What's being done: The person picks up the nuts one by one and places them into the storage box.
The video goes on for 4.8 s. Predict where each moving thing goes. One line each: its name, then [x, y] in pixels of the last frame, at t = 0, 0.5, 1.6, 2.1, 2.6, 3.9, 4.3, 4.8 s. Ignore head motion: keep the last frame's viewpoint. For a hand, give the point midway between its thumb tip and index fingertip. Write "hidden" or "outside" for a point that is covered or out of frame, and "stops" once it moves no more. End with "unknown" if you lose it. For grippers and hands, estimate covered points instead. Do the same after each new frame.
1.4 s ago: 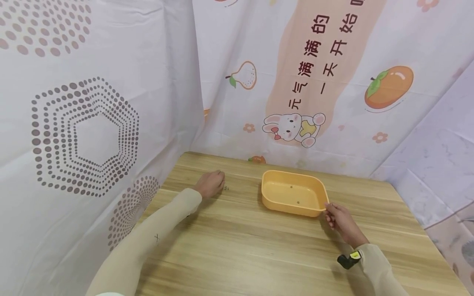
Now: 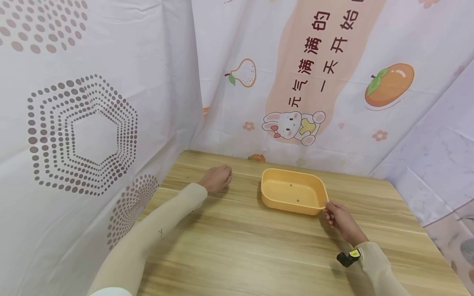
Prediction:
small metal nut: [231, 175] [236, 175] [244, 175] [249, 176] [255, 176] hidden hidden hidden
left hand: [228, 177] [233, 177] [242, 178] [246, 179] [252, 180] [262, 183] stops

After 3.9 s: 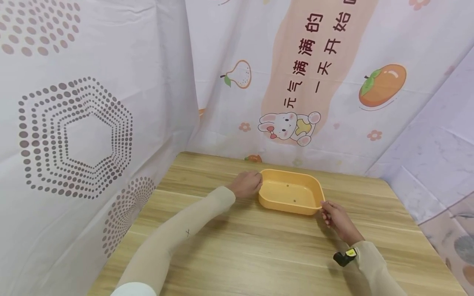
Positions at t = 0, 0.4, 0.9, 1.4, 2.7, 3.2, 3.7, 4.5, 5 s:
left hand: [259, 184] [257, 184] [257, 185] [258, 185] [232, 185] [217, 186] [215, 190] stops

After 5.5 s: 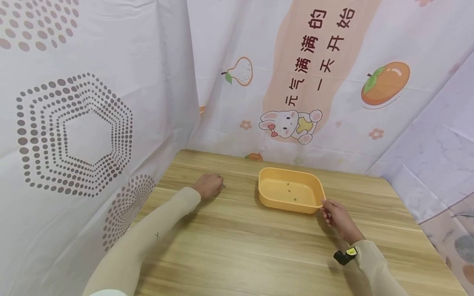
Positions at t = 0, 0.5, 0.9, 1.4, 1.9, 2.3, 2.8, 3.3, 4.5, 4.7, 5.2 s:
small metal nut: hidden hidden hidden hidden hidden [228, 177] [232, 177] [236, 176] [247, 176] [249, 176] [255, 176]
left hand: [218, 188] [216, 188] [216, 188] [216, 186] [221, 183] [224, 182] [228, 182] [232, 181] [243, 181] [245, 181] [252, 180]

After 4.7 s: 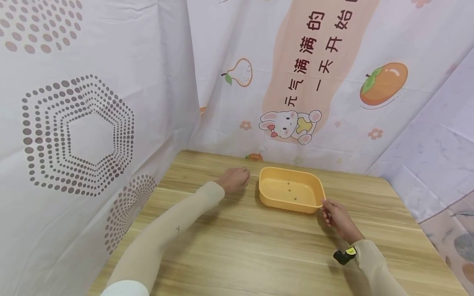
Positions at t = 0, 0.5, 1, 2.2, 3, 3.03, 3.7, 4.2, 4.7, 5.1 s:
small metal nut: [249, 176] [255, 176] hidden hidden [290, 186] stops
left hand: [245, 180] [252, 180] [257, 181] [259, 184] [258, 183] [258, 183] [247, 184] [234, 186] [227, 190] [224, 190]

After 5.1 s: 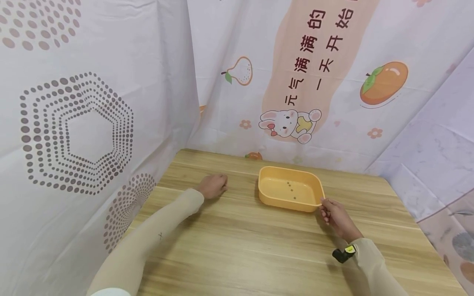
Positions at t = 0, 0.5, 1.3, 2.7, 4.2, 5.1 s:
small metal nut: hidden hidden hidden hidden [229, 177] [240, 179]
left hand: [224, 189] [222, 187] [218, 188] [216, 187] [226, 181] [238, 181]

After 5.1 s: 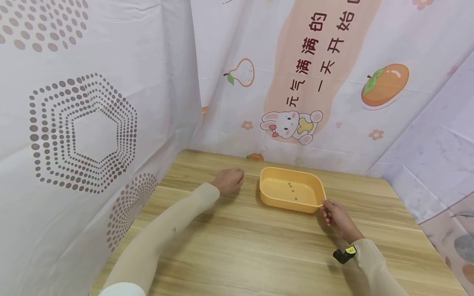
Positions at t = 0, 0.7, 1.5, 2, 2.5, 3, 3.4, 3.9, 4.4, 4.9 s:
small metal nut: [243, 176] [252, 176] hidden hidden [311, 196] stops
left hand: [240, 181] [249, 180] [258, 183] [260, 184] [260, 185] [260, 185] [256, 184] [245, 183] [231, 184] [223, 186]

